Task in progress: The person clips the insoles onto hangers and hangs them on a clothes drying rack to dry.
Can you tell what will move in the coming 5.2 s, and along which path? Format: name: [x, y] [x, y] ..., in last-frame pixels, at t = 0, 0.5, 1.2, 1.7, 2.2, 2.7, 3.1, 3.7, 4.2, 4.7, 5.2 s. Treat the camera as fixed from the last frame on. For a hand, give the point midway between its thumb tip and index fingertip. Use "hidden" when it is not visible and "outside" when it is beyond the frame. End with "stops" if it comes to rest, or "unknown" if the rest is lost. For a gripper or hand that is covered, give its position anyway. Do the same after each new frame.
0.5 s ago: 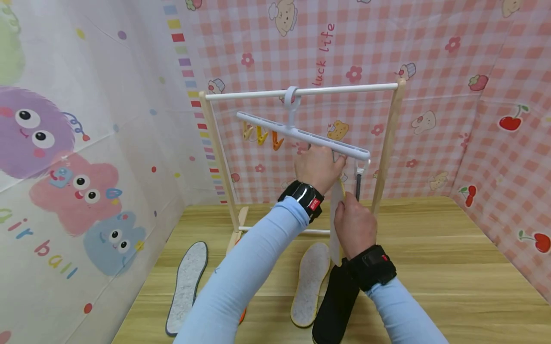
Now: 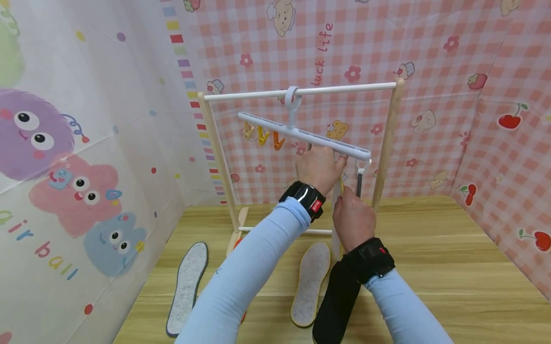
yellow-backed white insole: [337, 215] [337, 215] [342, 199] [341, 199] [333, 199] [325, 198] stops
left hand: [334, 162] [337, 162] [338, 165] [338, 168] [334, 163] [321, 189] [313, 205] [305, 239] [299, 253] [294, 263] [294, 274]
right hand: [337, 193] [336, 189] [336, 194] [335, 203] [336, 211] [341, 223] [352, 235] [353, 250] [351, 255] [350, 260] [349, 276]

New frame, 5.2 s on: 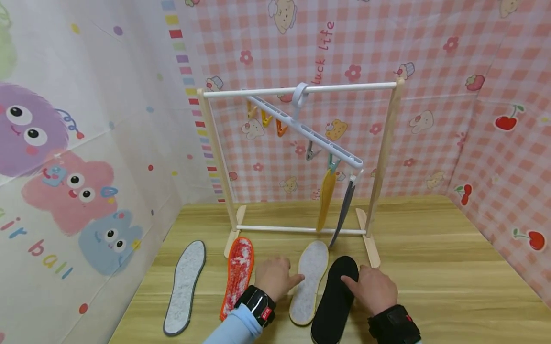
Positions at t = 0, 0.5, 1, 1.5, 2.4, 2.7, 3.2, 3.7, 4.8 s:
black insole with white back: [334, 301] [334, 301] [333, 301] [334, 301] [333, 301] [335, 300] [335, 297] [335, 296] [339, 286]
right hand: [347, 275] [344, 282] [343, 279] [343, 280] [340, 276] [339, 273] [341, 273] [342, 270] [341, 259]

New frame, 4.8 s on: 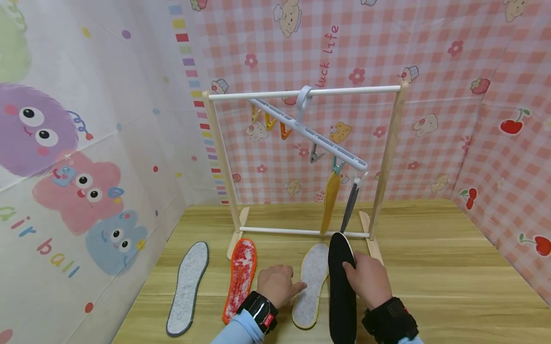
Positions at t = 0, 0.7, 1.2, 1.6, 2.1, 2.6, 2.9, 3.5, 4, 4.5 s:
black insole with white back: [342, 289] [339, 278] [335, 267] [333, 261] [331, 254] [328, 247] [326, 245] [325, 236] [323, 230] [323, 228]
left hand: [295, 281] [293, 277] [290, 269] [289, 260] [288, 244] [286, 230] [286, 219] [292, 196] [296, 180] [309, 164]
right hand: [344, 262] [340, 251] [336, 244] [336, 242] [333, 237] [330, 231] [329, 229] [328, 222] [327, 216] [326, 214]

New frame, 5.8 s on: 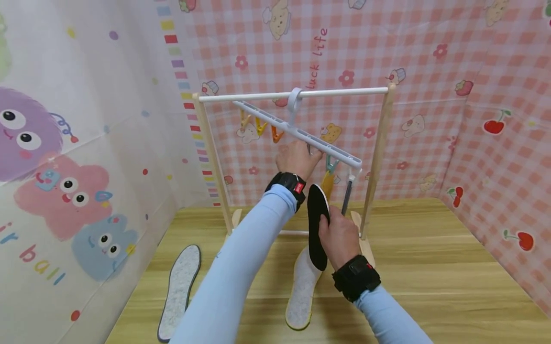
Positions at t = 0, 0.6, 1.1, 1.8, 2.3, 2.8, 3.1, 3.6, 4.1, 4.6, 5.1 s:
pale blue clip hanger: [294, 132] [298, 136] [302, 137] [306, 137] [305, 136] [308, 136] [308, 134] [304, 132] stops
black insole with white back: [318, 226] [317, 224] [321, 219] [322, 211] [322, 210] [320, 207] [316, 201] [309, 192] stops
left hand: [313, 154] [315, 158] [318, 157] [322, 156] [323, 158] [324, 159] [322, 159] [317, 169] [312, 181] [304, 201] [295, 233]
right hand: [321, 212] [321, 210] [325, 204] [325, 195] [322, 197] [324, 203] [324, 210] [329, 225] [333, 234] [330, 242] [332, 249]

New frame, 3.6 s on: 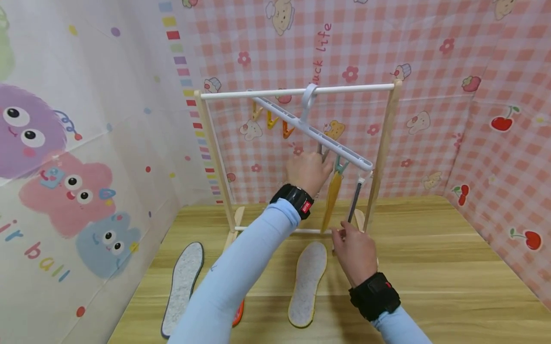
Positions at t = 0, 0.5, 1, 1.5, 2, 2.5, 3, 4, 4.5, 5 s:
red patterned insole: [238, 312] [238, 312] [238, 312] [238, 312] [238, 312] [238, 312] [238, 312] [238, 312] [237, 281] [237, 281]
left hand: [321, 167] [316, 178] [308, 200] [298, 232] [294, 246] [280, 262] [260, 271] [230, 274] [232, 274] [234, 270]
right hand: [333, 224] [337, 232] [334, 241] [336, 248] [335, 257] [334, 266] [333, 275] [332, 278] stops

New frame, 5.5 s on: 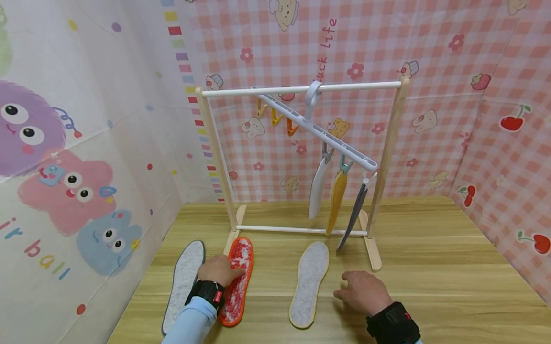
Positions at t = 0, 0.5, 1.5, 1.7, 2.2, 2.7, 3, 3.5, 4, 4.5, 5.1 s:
red patterned insole: [238, 282] [238, 280] [239, 279] [239, 278] [239, 277] [241, 276] [242, 269] [243, 253] [240, 242] [240, 232] [240, 222]
left hand: [237, 269] [238, 268] [239, 266] [240, 267] [241, 264] [243, 261] [244, 259] [245, 249] [248, 235] [252, 226] [256, 217]
right hand: [334, 282] [334, 282] [333, 283] [333, 283] [332, 283] [331, 283] [331, 283] [330, 279] [325, 267] [314, 241] [294, 193]

